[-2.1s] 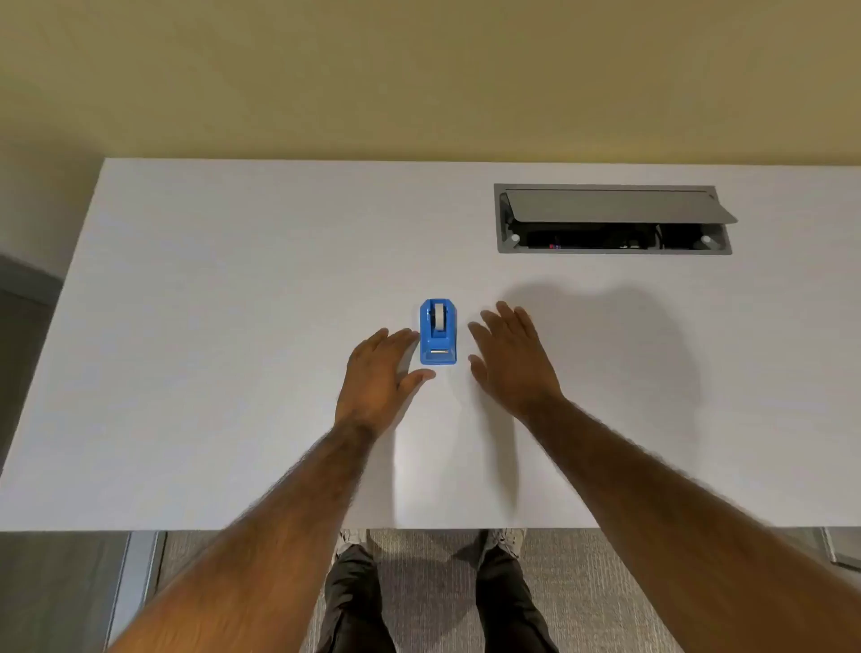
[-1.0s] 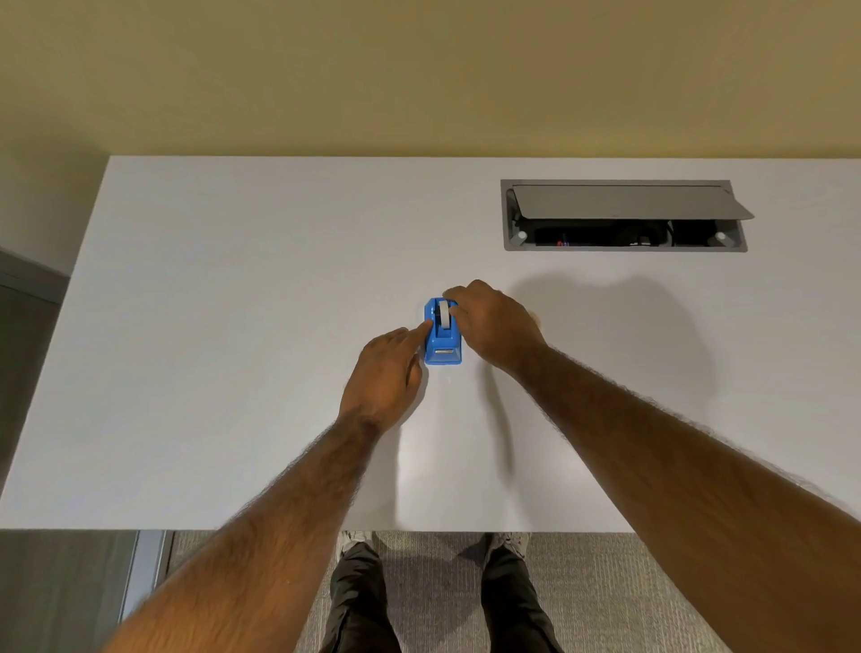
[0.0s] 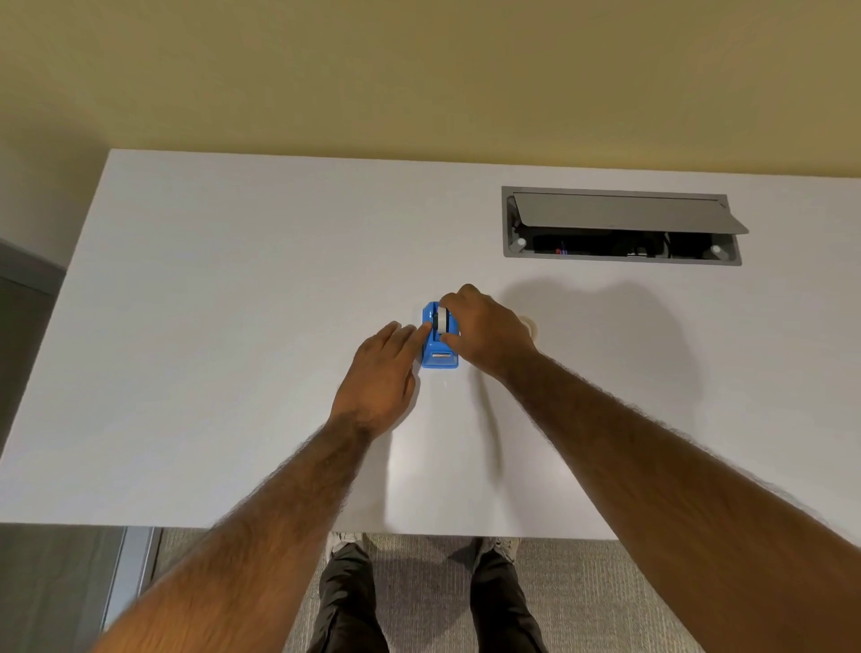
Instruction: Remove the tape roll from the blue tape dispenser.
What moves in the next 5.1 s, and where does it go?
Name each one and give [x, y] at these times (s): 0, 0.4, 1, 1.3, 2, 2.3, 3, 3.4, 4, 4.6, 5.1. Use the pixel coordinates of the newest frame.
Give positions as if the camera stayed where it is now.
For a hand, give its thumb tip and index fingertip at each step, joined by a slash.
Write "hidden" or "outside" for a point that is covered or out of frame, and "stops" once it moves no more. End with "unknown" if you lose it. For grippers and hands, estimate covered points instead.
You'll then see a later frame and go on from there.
small white tape roll: [443, 319] [443, 317] [443, 316] [449, 310] [446, 296] [444, 269] [445, 266] [442, 265] [437, 269] [443, 277] [441, 277]
black plastic tape spindle: [440, 320] [440, 320] [441, 319] [445, 312] [442, 296] [447, 273] [449, 267] [448, 265] [449, 270] [455, 275] [452, 276]
left hand: [407, 366]/[420, 328] [426, 349]/[417, 302] [444, 362]/[417, 303] [439, 375]/[406, 318] [425, 298]/[430, 284] [426, 278]/[430, 258] [449, 277]/[436, 255] [441, 273]/[431, 251] [438, 286]/[428, 265] [450, 305]/[441, 260] [447, 303]/[436, 258]
right hand: [442, 332]/[446, 303] [443, 329]/[446, 303] [440, 326]/[446, 302] [444, 326]/[450, 297] [445, 309]/[442, 260] [467, 266]/[451, 246] [448, 279]/[452, 257] [441, 276]/[447, 259] [441, 288]/[448, 270] [460, 288]/[458, 277] [458, 281]/[455, 274]

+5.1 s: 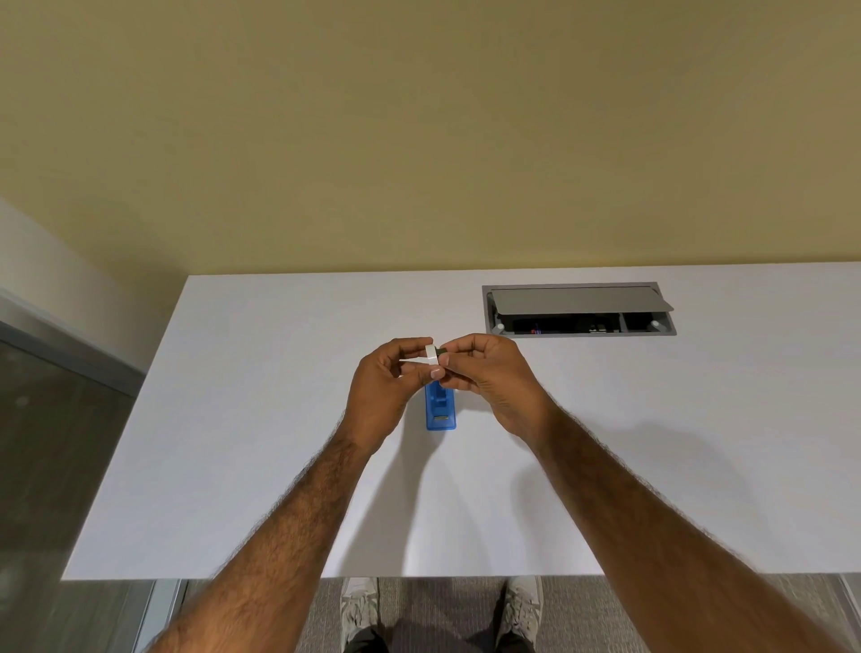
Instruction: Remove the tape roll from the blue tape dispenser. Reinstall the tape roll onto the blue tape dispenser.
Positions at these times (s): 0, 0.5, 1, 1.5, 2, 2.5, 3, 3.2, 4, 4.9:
small white tape roll: [432, 355] [411, 342] [438, 336] stops
black plastic tape spindle: [440, 354] [449, 357] [475, 381] [487, 383] [466, 372] [449, 363] [443, 371] [440, 373] [429, 382] [436, 356]
larger clear tape roll: [505, 393] [505, 393] [505, 393] [505, 393] [505, 393] [505, 393] [505, 393] [505, 393] [502, 396] [493, 360]
left hand: [437, 372]/[429, 343] [421, 354]/[407, 330] [440, 345]/[433, 326] [442, 353]/[434, 336] [424, 350]/[426, 342] [440, 368]/[441, 356] [440, 379]/[442, 366] [435, 380]/[437, 367] [423, 389]/[424, 376] [431, 366]/[433, 350]
right hand: [443, 357]/[441, 353] [455, 360]/[454, 357] [485, 383]/[481, 380] [494, 383]/[491, 380] [471, 371]/[471, 371] [453, 364]/[453, 361] [475, 359]/[469, 365] [523, 384]/[520, 388] [510, 408]/[496, 387] [492, 377]/[495, 344]

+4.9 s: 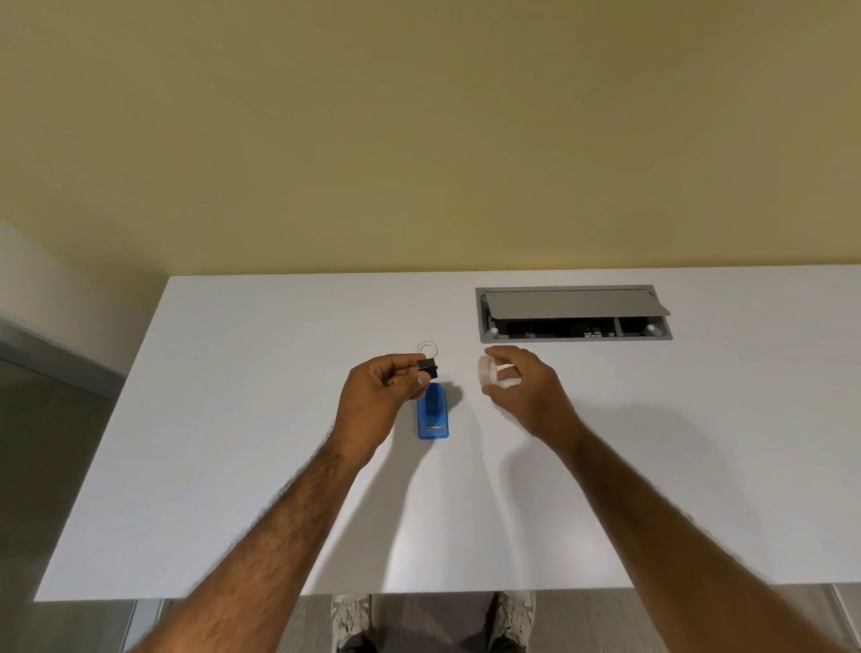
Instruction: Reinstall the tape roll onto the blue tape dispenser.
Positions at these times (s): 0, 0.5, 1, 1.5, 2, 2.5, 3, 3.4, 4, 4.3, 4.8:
black plastic tape spindle: [428, 368] [429, 360] [430, 359] [440, 366] [440, 368] hidden hidden hidden [436, 375] [438, 378] [441, 397]
larger clear tape roll: [487, 370] [445, 363] [440, 363] [435, 364] [436, 367] [440, 365] [443, 364] [440, 368] [433, 375] [435, 378] [447, 396]
left hand: [422, 379]/[425, 361] [423, 369]/[426, 350] [423, 369]/[429, 350] [422, 370]/[429, 354] [422, 371]/[426, 359] [426, 370]/[431, 353] [428, 366]/[434, 353] [429, 367]/[427, 352] [428, 383]/[422, 361] [432, 388]/[424, 370] [428, 421]/[411, 383]
right hand: [486, 388]/[489, 353] [450, 379]/[447, 337] [443, 382]/[442, 336] [438, 384]/[437, 338] [439, 381]/[440, 341] [453, 369]/[449, 357] [450, 370]/[449, 356] [454, 375]/[448, 358] [436, 396]/[436, 352] [431, 395]/[432, 359] [445, 413]/[443, 383]

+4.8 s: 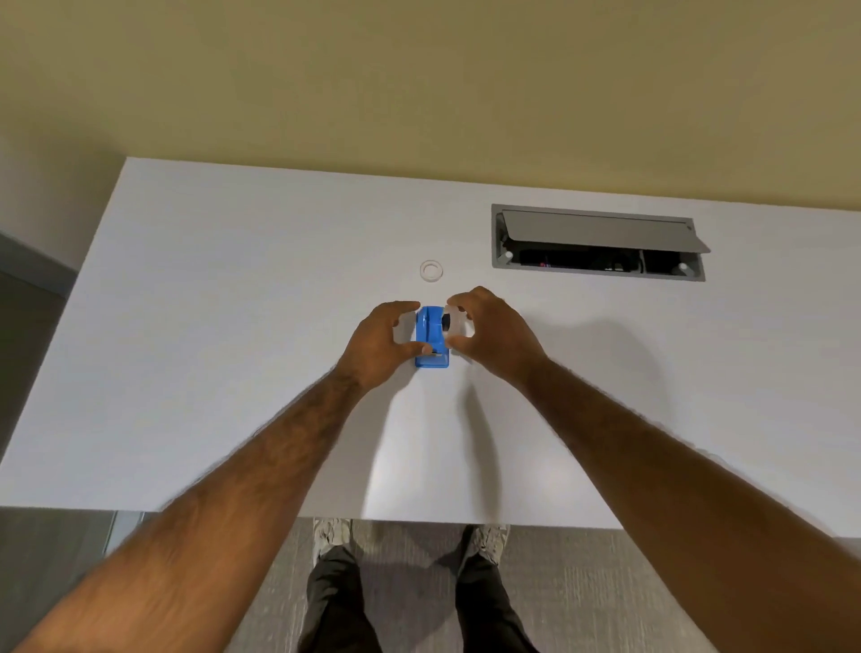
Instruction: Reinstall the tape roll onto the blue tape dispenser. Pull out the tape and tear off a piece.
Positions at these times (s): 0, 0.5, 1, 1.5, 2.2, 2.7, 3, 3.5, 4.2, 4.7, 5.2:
larger clear tape roll: [455, 322] [442, 318] [436, 319] stops
left hand: [430, 347]/[413, 304] [432, 373]/[404, 301] [425, 363]/[397, 311] [422, 364]/[395, 315] [421, 335]/[416, 309] [435, 330]/[427, 310] [437, 332]/[428, 313] [439, 328]/[423, 299] [438, 335]/[427, 305] stops
right hand: [451, 340]/[451, 307] [438, 333]/[443, 305] [432, 335]/[438, 307] [430, 337]/[436, 309] [434, 332]/[436, 311] [438, 316]/[440, 319] [433, 318]/[439, 311] [436, 309]/[441, 312] [442, 304]/[446, 311] [440, 311]/[442, 317] [440, 315]/[447, 323]

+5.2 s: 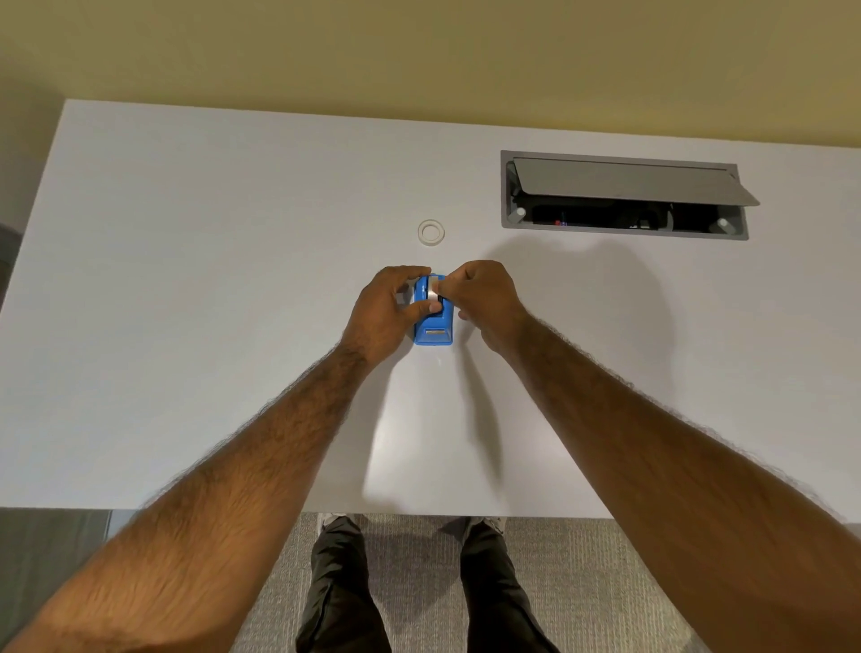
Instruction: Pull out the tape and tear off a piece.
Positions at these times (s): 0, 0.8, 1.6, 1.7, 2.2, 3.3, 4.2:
right hand: [442, 286]/[449, 294] [445, 277]/[455, 291] [443, 280]/[453, 299] [443, 283]/[451, 298] [440, 273]/[452, 290] [424, 282]/[443, 282] [437, 281]/[446, 295]

